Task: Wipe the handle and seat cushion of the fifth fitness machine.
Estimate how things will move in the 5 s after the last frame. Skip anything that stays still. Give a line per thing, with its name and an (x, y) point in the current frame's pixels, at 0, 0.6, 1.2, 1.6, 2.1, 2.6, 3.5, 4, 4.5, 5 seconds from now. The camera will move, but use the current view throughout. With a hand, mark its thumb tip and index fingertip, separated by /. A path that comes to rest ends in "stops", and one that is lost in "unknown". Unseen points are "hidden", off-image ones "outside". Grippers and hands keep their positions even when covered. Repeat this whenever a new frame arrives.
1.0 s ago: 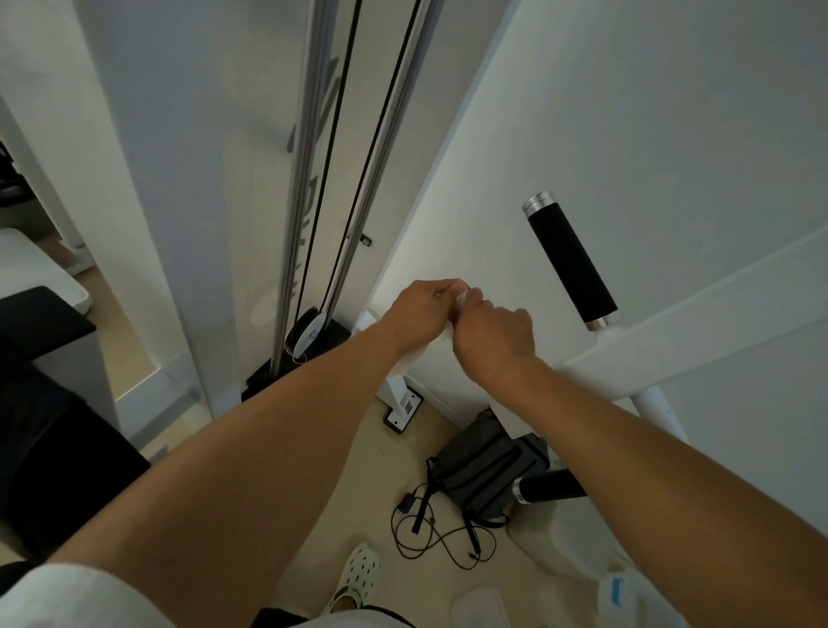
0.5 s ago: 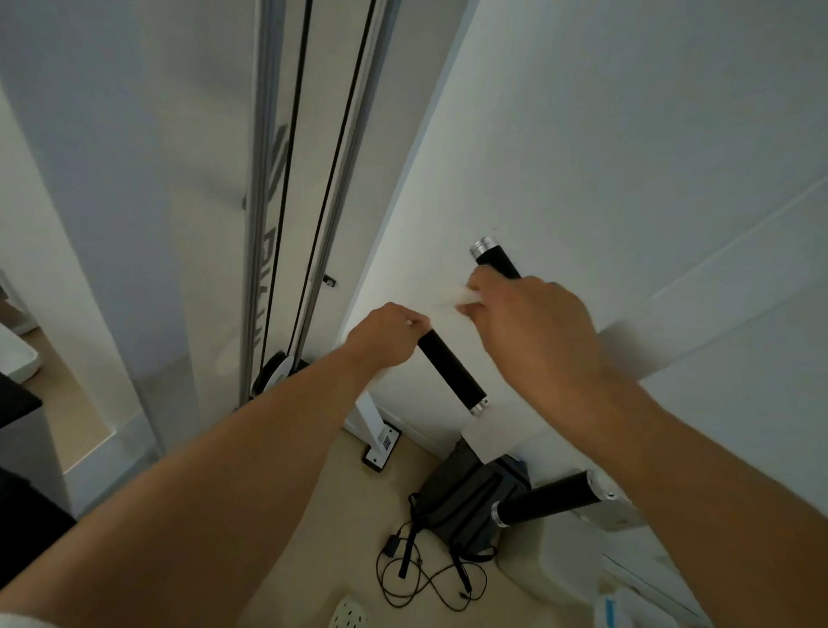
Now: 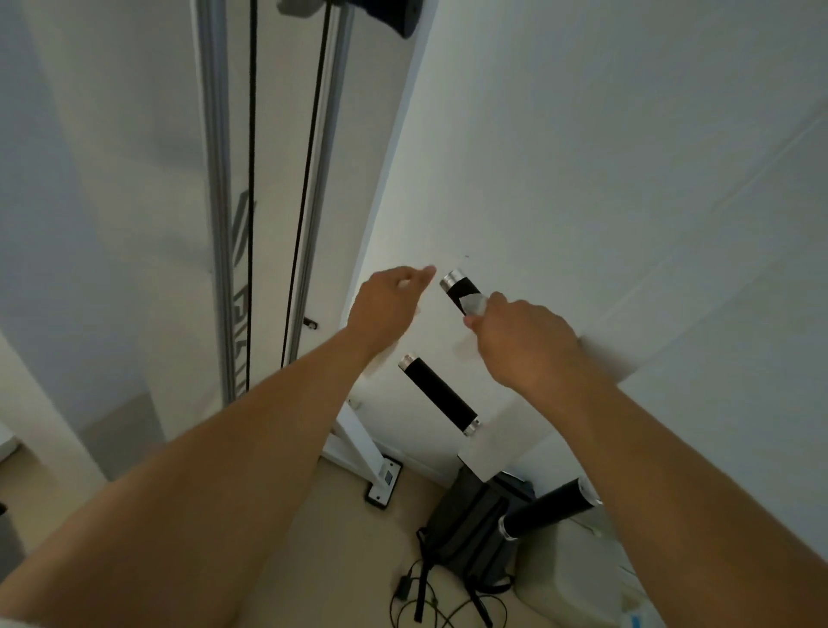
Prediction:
white wet wipe: (474, 304) (462, 291) (463, 297) (474, 315) (455, 285) (470, 307) (498, 347) (493, 352) (460, 313) (495, 377)
white wet wipe: (380, 359) (402, 348) (400, 343) (397, 346) (401, 346) (405, 350) (409, 356) (399, 353) (401, 358) (404, 376)
left hand: (431, 266)/(430, 280) (461, 261)/(472, 266) (452, 260)/(463, 265) (459, 258)/(464, 268) (457, 259)/(466, 271) (459, 263)/(468, 274) (459, 264)/(464, 274) (447, 263)/(451, 272) (451, 264)/(455, 279) (449, 275)/(450, 303)
right hand: (476, 314)/(493, 303) (471, 301)/(487, 278) (459, 302)/(490, 296) (466, 332)/(503, 309) (469, 305)/(472, 251) (473, 308)/(478, 266) (510, 369)/(520, 316) (510, 373)/(521, 314) (471, 333)/(493, 288) (527, 392)/(526, 335)

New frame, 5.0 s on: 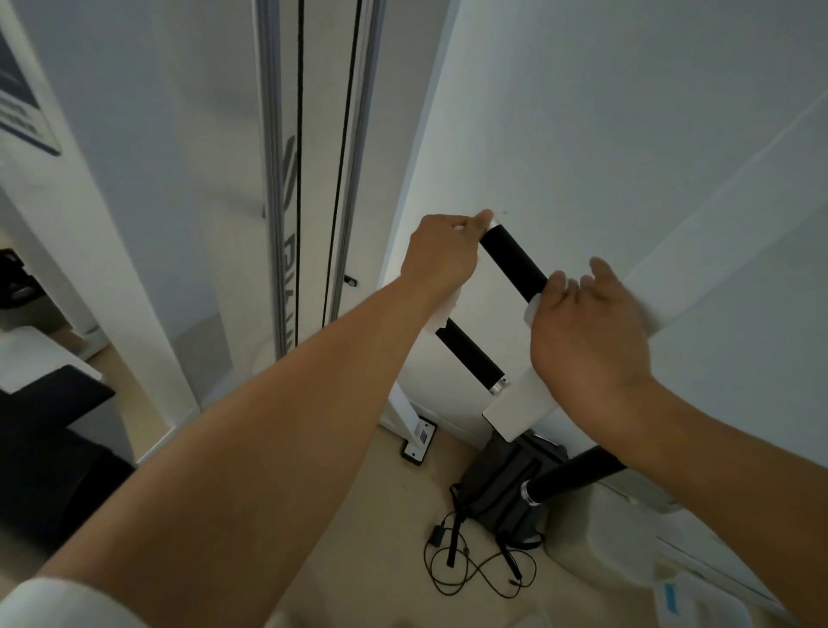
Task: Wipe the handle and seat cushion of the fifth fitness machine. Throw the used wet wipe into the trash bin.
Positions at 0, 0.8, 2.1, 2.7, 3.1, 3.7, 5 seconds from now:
white wet wipe: (532, 311) (426, 474) hidden hidden hidden outside outside
white wet wipe: (441, 312) (384, 587) hidden hidden hidden outside outside
left hand: (488, 210)/(488, 241) (333, 517)/(358, 508) unknown
right hand: (564, 323)/(565, 270) (438, 480)/(398, 456) unknown

